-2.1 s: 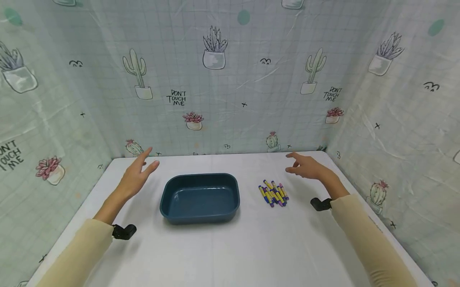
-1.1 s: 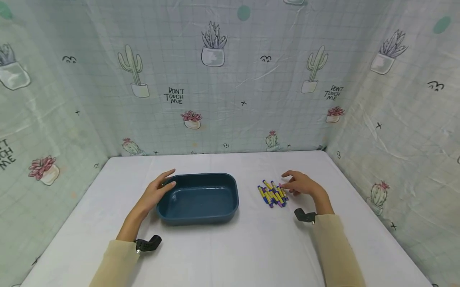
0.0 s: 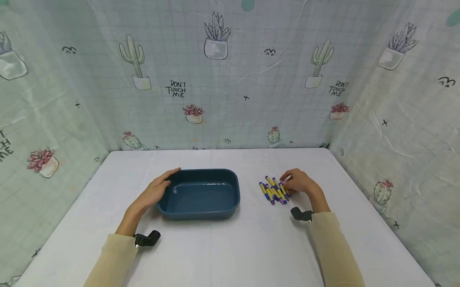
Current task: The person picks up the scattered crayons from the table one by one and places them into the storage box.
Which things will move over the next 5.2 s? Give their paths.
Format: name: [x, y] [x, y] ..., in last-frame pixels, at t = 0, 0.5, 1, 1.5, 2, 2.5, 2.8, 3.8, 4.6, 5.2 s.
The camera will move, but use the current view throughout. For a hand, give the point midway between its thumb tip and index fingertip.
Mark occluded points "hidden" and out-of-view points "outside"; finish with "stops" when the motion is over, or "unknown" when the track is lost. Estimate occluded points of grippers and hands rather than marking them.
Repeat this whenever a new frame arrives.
pink crayon with yellow wrapper: [284, 187] [286, 185] [283, 178] [280, 176] [274, 176] [267, 174] [258, 170] [218, 168] [193, 187] [191, 199]
right hand: [281, 184] [282, 180] [279, 174] [277, 171] [270, 172] [262, 170] [254, 166] [210, 165] [185, 186] [183, 199]

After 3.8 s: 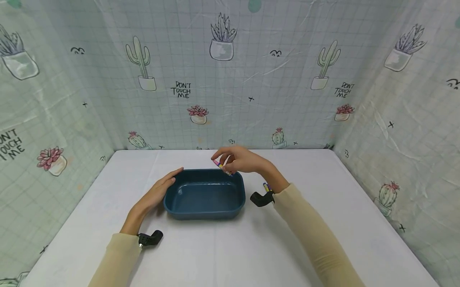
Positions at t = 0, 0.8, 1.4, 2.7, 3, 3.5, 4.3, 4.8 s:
pink crayon with yellow wrapper: [223, 168] [197, 187] [196, 199] hidden hidden hidden hidden hidden
right hand: [215, 166] [190, 186] [188, 199] [187, 201] [184, 196] [200, 185] [250, 176] [268, 178]

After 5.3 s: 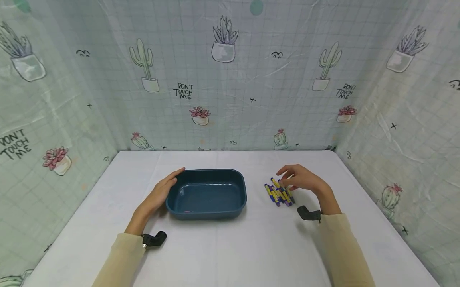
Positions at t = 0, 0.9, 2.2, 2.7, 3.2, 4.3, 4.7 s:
right hand: [278, 180] [284, 184] [287, 191] [287, 190] [287, 190] [287, 188] [287, 186]

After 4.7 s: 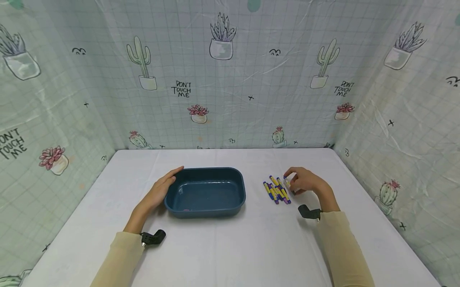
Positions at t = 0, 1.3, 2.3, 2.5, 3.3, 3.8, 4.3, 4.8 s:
blue crayon with yellow wrapper: [289, 185] [284, 177] [267, 177] [261, 176] [248, 180] [239, 179] [229, 178] [222, 180]
right hand: [286, 184] [279, 174] [265, 177] [259, 176] [242, 178] [234, 178] [225, 179] [218, 181]

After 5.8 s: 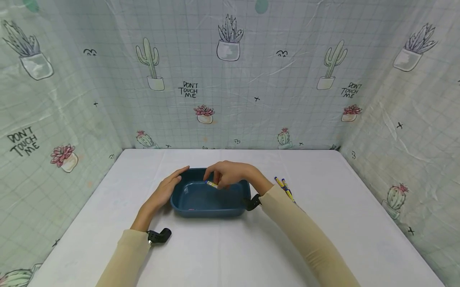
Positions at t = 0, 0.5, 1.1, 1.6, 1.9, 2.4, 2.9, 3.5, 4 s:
blue crayon with yellow wrapper: [213, 185] [205, 193] [201, 199] [202, 201] [202, 202] [202, 205] stops
right hand: [209, 186] [201, 193] [197, 199] [199, 201] [199, 202] [200, 202] [200, 202] [213, 183] [247, 174]

